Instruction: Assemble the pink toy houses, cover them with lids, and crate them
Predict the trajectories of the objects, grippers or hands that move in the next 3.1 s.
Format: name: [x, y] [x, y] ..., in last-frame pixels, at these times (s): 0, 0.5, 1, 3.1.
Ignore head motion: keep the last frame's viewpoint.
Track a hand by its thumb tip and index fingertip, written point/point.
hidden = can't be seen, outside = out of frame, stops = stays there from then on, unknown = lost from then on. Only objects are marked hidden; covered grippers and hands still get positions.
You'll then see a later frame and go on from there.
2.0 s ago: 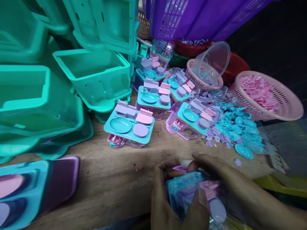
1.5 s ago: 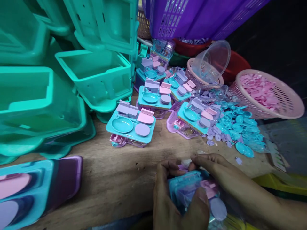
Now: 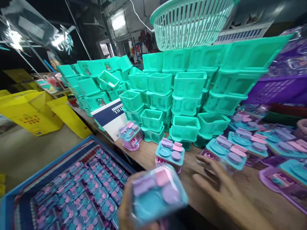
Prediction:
pink toy house with teal top: [156, 197] [150, 170] [146, 149] [146, 149]
pink toy house with teal top: [170, 157] [221, 198] outside outside
right hand: [195, 173]/[195, 160] [234, 221]/[234, 185] outside unknown

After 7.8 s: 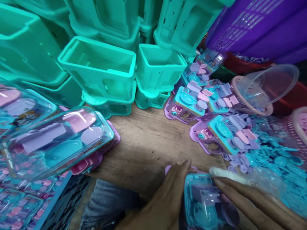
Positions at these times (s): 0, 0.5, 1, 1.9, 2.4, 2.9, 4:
pink toy house with teal top: [206, 201] [206, 195] [208, 197] [208, 199] [209, 200] [170, 155] [138, 130]
pink toy house with teal top: [225, 136] [225, 136] [225, 136] [225, 136] [225, 136] [225, 136] [203, 170]
clear plastic lid: [211, 201] [211, 195] [212, 198] [213, 199] [213, 199] [172, 151] [138, 122]
left hand: [195, 225]/[189, 164] [216, 202]/[195, 164] [224, 207]/[198, 166] [217, 206]/[197, 171] [219, 204]/[197, 178] [163, 144]/[154, 124] [189, 179]/[200, 151]

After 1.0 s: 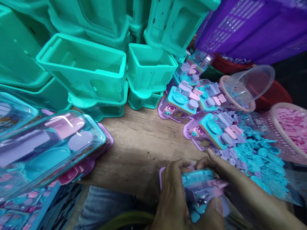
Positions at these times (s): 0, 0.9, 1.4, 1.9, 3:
pink toy house with teal top: [201, 193] [202, 194] [203, 195] [164, 156] [131, 132]
pink toy house with teal top: [215, 133] [215, 133] [215, 133] [215, 133] [196, 166]
clear plastic lid: [205, 193] [206, 194] [206, 194] [166, 152] [130, 124]
left hand: [216, 200]/[191, 163] [210, 200]/[191, 169] [211, 198]/[190, 175] [156, 145]/[147, 125] [184, 177]/[192, 149]
right hand: [207, 150]/[196, 170] [202, 154]/[193, 169] [200, 152]/[199, 171] [173, 174]/[172, 145] [262, 127]/[251, 124]

